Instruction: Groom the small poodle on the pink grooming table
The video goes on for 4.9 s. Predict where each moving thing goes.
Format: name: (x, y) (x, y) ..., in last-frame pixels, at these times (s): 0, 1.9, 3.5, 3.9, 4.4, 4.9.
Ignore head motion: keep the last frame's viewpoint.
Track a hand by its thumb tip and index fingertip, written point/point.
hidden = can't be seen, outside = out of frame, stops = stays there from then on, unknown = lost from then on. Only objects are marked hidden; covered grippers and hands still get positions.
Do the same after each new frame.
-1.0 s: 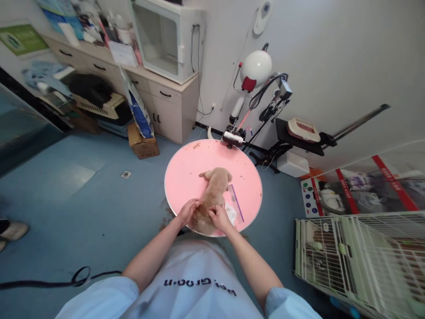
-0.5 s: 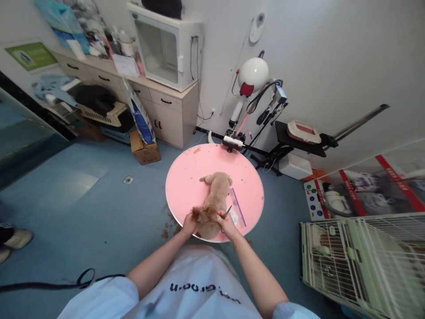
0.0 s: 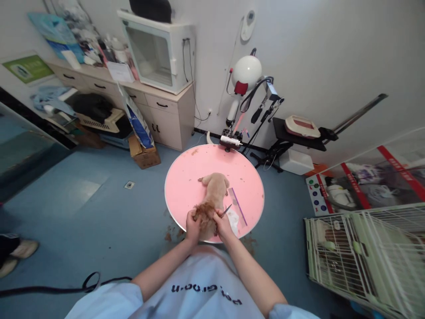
white wipe: (233, 221) (233, 221) hidden (233, 208) (241, 204) (244, 207)
metal forceps: (226, 210) (236, 199) (246, 200) stops
right hand: (212, 212)/(212, 215) (226, 199)/(223, 202) unknown

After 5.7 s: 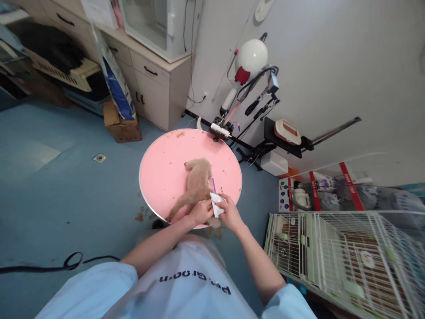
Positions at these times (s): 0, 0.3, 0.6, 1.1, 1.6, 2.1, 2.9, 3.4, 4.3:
white wipe: (216, 205) (224, 207) (215, 204) (233, 202) (213, 201) (210, 198) (220, 200) (209, 194) (223, 198)
left hand: (214, 207)/(215, 207) (214, 206)/(217, 201) (212, 206)/(214, 207) (213, 204)/(217, 204) (207, 200)/(213, 193) (205, 199)/(211, 192) (209, 200)/(208, 202) (205, 194)/(204, 197) (215, 202)/(218, 196)
right hand: (219, 209)/(213, 206) (222, 210)/(220, 209) (217, 208)/(211, 204) (232, 207)/(229, 202) (215, 209)/(209, 198) (210, 204)/(206, 205) (216, 197)/(211, 199) (210, 201)/(207, 198) (220, 200)/(216, 200)

